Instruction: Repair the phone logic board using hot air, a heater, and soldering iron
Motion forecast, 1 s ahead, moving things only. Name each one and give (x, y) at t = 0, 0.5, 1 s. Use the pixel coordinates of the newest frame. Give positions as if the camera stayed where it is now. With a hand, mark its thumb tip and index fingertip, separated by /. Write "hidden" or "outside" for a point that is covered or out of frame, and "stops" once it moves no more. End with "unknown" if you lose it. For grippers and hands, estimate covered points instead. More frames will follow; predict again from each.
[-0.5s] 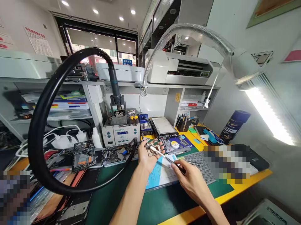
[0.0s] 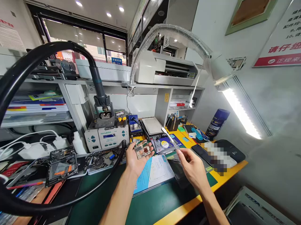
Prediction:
white-headed cleaning toothbrush: (172, 139) (166, 142) (166, 141)
phone logic board: (142, 149) (142, 150) (144, 160)
left hand: (138, 142)/(145, 141) (138, 141)/(146, 142) (148, 148)/(148, 151)
right hand: (177, 151)/(176, 153) (172, 142)/(171, 143) (171, 137)/(169, 138)

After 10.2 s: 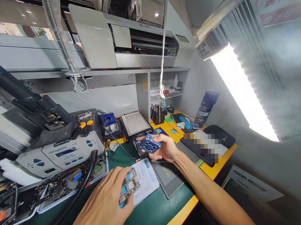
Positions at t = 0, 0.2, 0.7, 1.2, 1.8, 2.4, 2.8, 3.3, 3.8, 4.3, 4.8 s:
small blue cooling fan: (150, 144) (150, 143) (149, 144) (153, 144) (148, 147) (127, 164) (122, 167) (131, 166) (134, 168) stops
left hand: (125, 189)/(131, 171) (126, 188)/(132, 171) (128, 187)/(133, 170) (128, 187)/(133, 171) (129, 187)/(133, 169) (117, 169)/(118, 154) (109, 174)/(107, 158) (118, 173)/(119, 161) (125, 181)/(123, 167) (124, 185)/(125, 173) (124, 186)/(122, 175)
right hand: (154, 138)/(141, 140) (154, 136)/(139, 141) (152, 135)/(139, 143) (152, 137)/(141, 143) (151, 145)/(139, 143) (134, 181)/(138, 148) (137, 181)/(138, 159) (138, 159)/(136, 161) (142, 156)/(138, 164) (143, 157)/(140, 165) (142, 156)/(136, 169)

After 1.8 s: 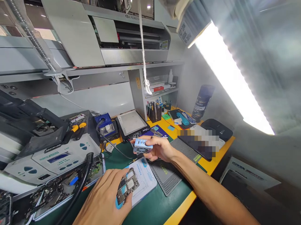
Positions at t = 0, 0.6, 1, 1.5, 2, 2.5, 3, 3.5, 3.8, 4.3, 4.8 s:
small blue cooling fan: (142, 147) (119, 167) (114, 170) (124, 169) (128, 170) (130, 170) (129, 171) (125, 170) (127, 170) stops
left hand: (125, 188)/(128, 171) (109, 173)/(111, 157) (100, 179)/(99, 162) (109, 177)/(111, 164) (118, 185)/(116, 170) (118, 188)/(116, 177) (118, 189)/(113, 180) (116, 184)/(107, 178) (119, 186)/(109, 179) (120, 184)/(110, 176) (118, 183)/(114, 175)
right hand: (145, 145)/(133, 144) (127, 184)/(128, 150) (129, 184)/(128, 163) (131, 160)/(129, 162) (137, 157)/(132, 165) (138, 158)/(135, 166) (136, 156)/(130, 170) (128, 171)/(124, 158) (131, 170)/(127, 159) stops

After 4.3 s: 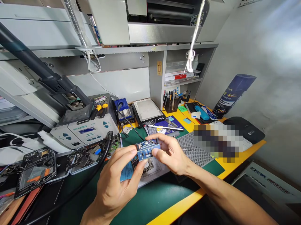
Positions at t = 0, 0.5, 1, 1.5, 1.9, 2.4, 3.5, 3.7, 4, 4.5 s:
small blue cooling fan: (148, 149) (148, 149) (142, 148) (139, 147) (138, 148) (137, 151) (149, 148) (154, 140) (157, 135) (158, 133)
left hand: (139, 162)/(135, 152) (138, 160)/(138, 152) (133, 158)/(140, 152) (130, 152)/(132, 143) (130, 150)/(132, 140) (131, 152)/(135, 143) (139, 156)/(136, 140) (128, 149)/(125, 136) (124, 146)/(121, 137) (128, 147)/(125, 137)
right hand: (151, 151)/(145, 141) (151, 150)/(146, 140) (155, 145)/(145, 142) (150, 148)/(141, 149) (148, 148)/(142, 151) (147, 149)/(145, 155) (151, 141)/(146, 153) (157, 133)/(150, 142) (160, 127)/(151, 134) (162, 125)/(150, 131)

